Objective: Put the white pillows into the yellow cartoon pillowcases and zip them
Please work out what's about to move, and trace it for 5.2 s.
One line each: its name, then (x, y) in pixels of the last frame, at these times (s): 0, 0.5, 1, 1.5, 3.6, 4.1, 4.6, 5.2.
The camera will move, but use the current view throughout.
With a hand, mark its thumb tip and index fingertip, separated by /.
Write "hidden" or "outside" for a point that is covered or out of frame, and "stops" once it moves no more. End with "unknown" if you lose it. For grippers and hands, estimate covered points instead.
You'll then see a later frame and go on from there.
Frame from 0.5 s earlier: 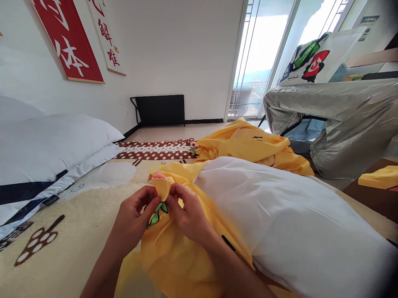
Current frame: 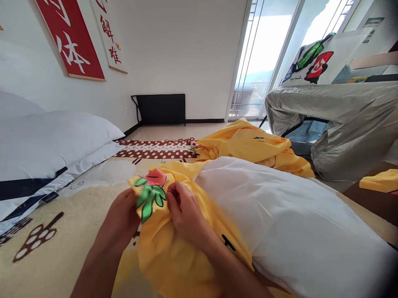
yellow cartoon pillowcase: (177, 240) (164, 216) (146, 224) (145, 226) (130, 224) (132, 222) (133, 223) (143, 235)
plain white pillow: (286, 219) (286, 219) (286, 219) (265, 213) (242, 211) (248, 212) (253, 218) (252, 219)
left hand: (150, 192)/(146, 190) (101, 179)/(111, 164) (99, 185)/(104, 171) (104, 193)/(109, 174) (101, 197)/(99, 190) (89, 201)/(96, 197) (130, 231)/(126, 218) (117, 231)/(114, 220)
right hand: (168, 193)/(169, 199) (202, 180)/(204, 185) (176, 212)/(173, 202) (200, 273)/(201, 269) (127, 276)/(125, 248) (133, 271)/(130, 242) (143, 271)/(141, 257) (210, 292)/(203, 289)

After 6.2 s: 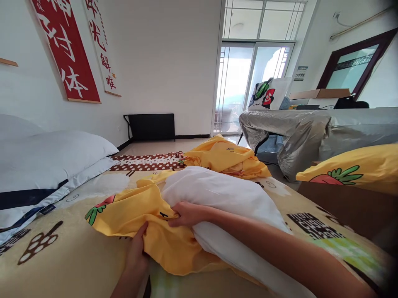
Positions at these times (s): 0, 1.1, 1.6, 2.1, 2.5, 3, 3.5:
yellow cartoon pillowcase: (144, 212) (135, 221) (134, 221) (133, 222) (139, 222) stops
plain white pillow: (224, 203) (222, 212) (222, 213) (218, 212) (220, 204) (221, 207) (222, 207)
right hand: (170, 227)/(176, 224) (161, 243)/(161, 238) (157, 247)/(157, 243) (154, 250)/(160, 248) (180, 217)/(175, 225) (162, 231)/(162, 230) (159, 241)/(154, 238)

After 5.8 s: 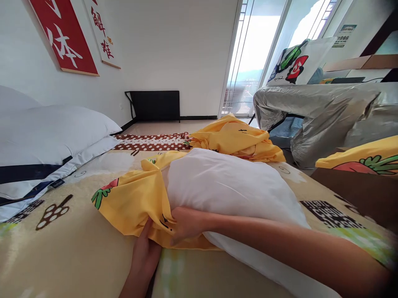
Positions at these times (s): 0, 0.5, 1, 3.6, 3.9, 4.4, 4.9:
yellow cartoon pillowcase: (140, 200) (144, 199) (144, 197) (192, 92) (193, 154) (181, 168) (209, 148)
plain white pillow: (233, 195) (236, 194) (235, 193) (330, 114) (314, 152) (293, 158) (273, 167)
left hand: (153, 218)/(153, 208) (154, 222)/(153, 208) (153, 214)/(153, 207) (104, 162)/(101, 153) (153, 150)/(144, 130) (151, 165)/(147, 170) (155, 178)/(157, 187)
right hand: (173, 249)/(174, 235) (167, 208)/(164, 212) (164, 209)/(167, 216) (243, 83)/(239, 90) (239, 143)/(238, 144) (225, 155)/(211, 153) (179, 165)/(177, 163)

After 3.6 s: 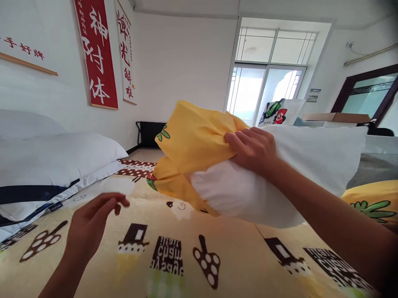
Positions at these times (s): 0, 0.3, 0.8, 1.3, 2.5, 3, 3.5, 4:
yellow cartoon pillowcase: (196, 141) (194, 188) (183, 200) (207, 185) (216, 190) (216, 187) (220, 192) (217, 198)
plain white pillow: (289, 170) (286, 196) (271, 200) (255, 206) (258, 211) (257, 210) (257, 207) (266, 211)
left hand: (120, 189)/(117, 180) (161, 181)/(154, 163) (159, 195)/(154, 200) (163, 208)/(164, 217) unknown
right hand: (231, 141)/(229, 143) (232, 181)/(231, 182) (221, 191)/(209, 188) (183, 197)/(181, 196) (190, 191)/(196, 204) (193, 190)/(192, 197) (193, 207)/(186, 206) (180, 221)/(181, 229)

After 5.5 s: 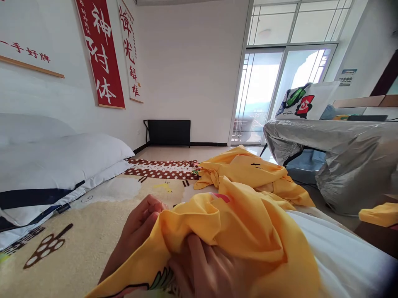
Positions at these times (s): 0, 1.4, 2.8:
yellow cartoon pillowcase: (236, 228) (235, 223) (230, 200)
plain white pillow: hidden (338, 256) (323, 254)
left hand: (159, 211)/(158, 218) (166, 228)/(169, 232) (159, 207)/(159, 204)

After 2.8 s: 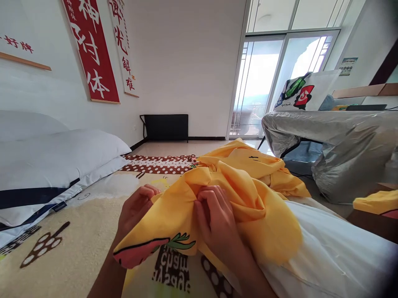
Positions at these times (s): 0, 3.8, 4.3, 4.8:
yellow cartoon pillowcase: (227, 195) (238, 214) stops
plain white pillow: (323, 248) (348, 256) stops
left hand: (152, 204)/(153, 201) (154, 239)/(171, 218) unknown
right hand: (200, 199)/(199, 206) (178, 218)/(166, 210) (177, 224)/(172, 227) (182, 222)/(173, 220)

